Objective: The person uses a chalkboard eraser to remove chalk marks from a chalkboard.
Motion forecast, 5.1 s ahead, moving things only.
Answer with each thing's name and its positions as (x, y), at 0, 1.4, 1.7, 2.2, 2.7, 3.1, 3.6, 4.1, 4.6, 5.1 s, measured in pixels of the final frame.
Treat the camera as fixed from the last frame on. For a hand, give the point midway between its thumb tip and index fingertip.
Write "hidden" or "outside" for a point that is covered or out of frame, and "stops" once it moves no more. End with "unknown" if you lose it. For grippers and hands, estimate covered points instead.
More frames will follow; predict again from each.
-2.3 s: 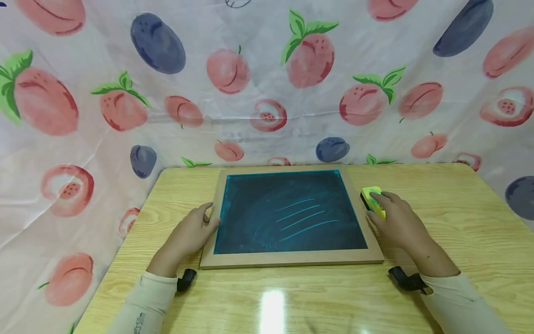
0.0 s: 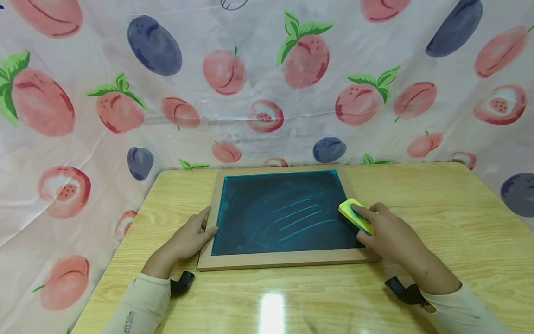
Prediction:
yellow chalkboard eraser: (356, 216) (327, 232) (316, 242) (322, 236) (343, 218) (345, 218) (333, 223) (312, 239) (309, 241) (328, 226)
right hand: (358, 218) (326, 239) (317, 248) (321, 242) (342, 223) (347, 221) (333, 229) (312, 247) (308, 249) (326, 234)

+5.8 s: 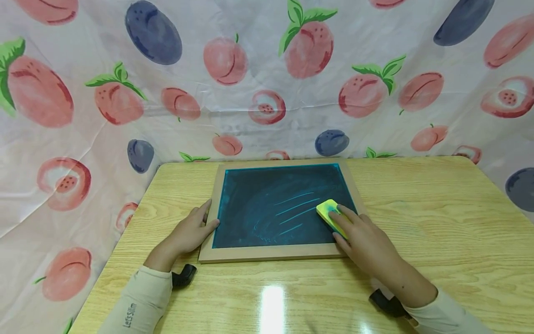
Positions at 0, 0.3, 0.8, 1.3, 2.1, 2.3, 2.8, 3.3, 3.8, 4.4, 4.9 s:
yellow chalkboard eraser: (335, 217) (323, 222) (304, 236) (315, 227) (333, 219) (326, 223) (301, 233) (289, 237) (308, 230) (341, 208) (344, 206)
right hand: (331, 225) (321, 233) (305, 248) (314, 236) (328, 228) (323, 232) (299, 243) (289, 248) (307, 237) (340, 213) (343, 210)

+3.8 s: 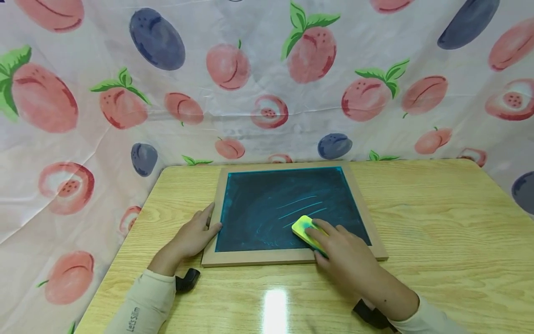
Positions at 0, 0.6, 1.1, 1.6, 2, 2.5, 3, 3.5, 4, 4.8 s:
yellow chalkboard eraser: (310, 234) (344, 212) (347, 210) (325, 222) (301, 239) (303, 240) (321, 225) (344, 208) (343, 207) (300, 236)
right hand: (309, 241) (343, 217) (346, 214) (323, 230) (301, 248) (302, 247) (321, 232) (342, 214) (341, 212) (300, 244)

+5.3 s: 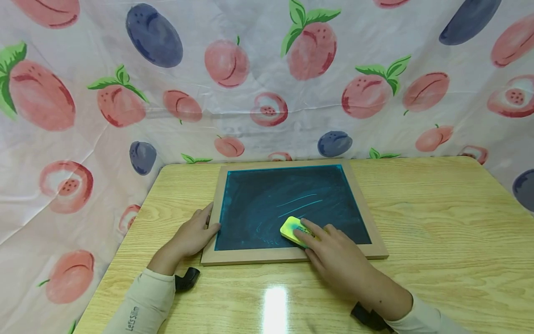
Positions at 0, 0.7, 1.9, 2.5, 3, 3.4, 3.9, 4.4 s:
yellow chalkboard eraser: (300, 233) (339, 205) (301, 227) (288, 236) (307, 224) (332, 209) (347, 202) (336, 203)
right hand: (300, 242) (336, 212) (299, 237) (290, 246) (307, 232) (330, 217) (345, 207) (334, 210)

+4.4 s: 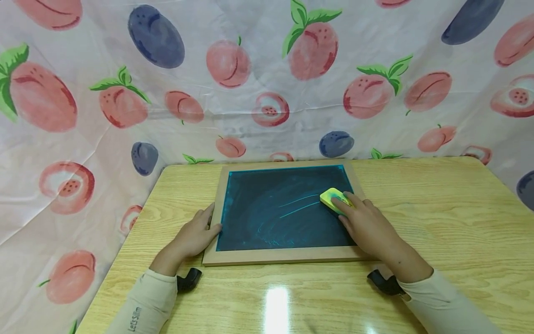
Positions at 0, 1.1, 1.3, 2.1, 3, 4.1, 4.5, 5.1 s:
yellow chalkboard eraser: (338, 203) (297, 230) (300, 227) (340, 202) (327, 205) (292, 231) (307, 219) (330, 205)
right hand: (336, 210) (297, 240) (301, 235) (338, 208) (325, 213) (293, 241) (307, 228) (329, 212)

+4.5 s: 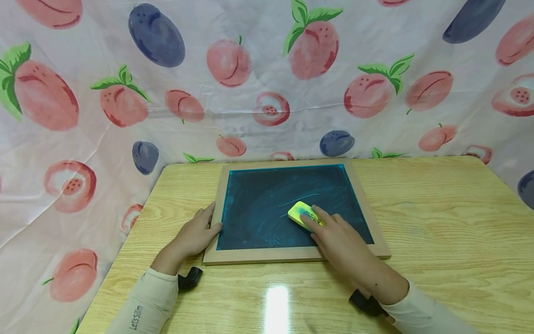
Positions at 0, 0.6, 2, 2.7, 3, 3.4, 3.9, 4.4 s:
yellow chalkboard eraser: (307, 218) (330, 204) (278, 227) (300, 213) (322, 202) (338, 195) (332, 195) (304, 207)
right hand: (308, 227) (329, 212) (278, 236) (300, 221) (321, 208) (335, 201) (330, 202) (305, 214)

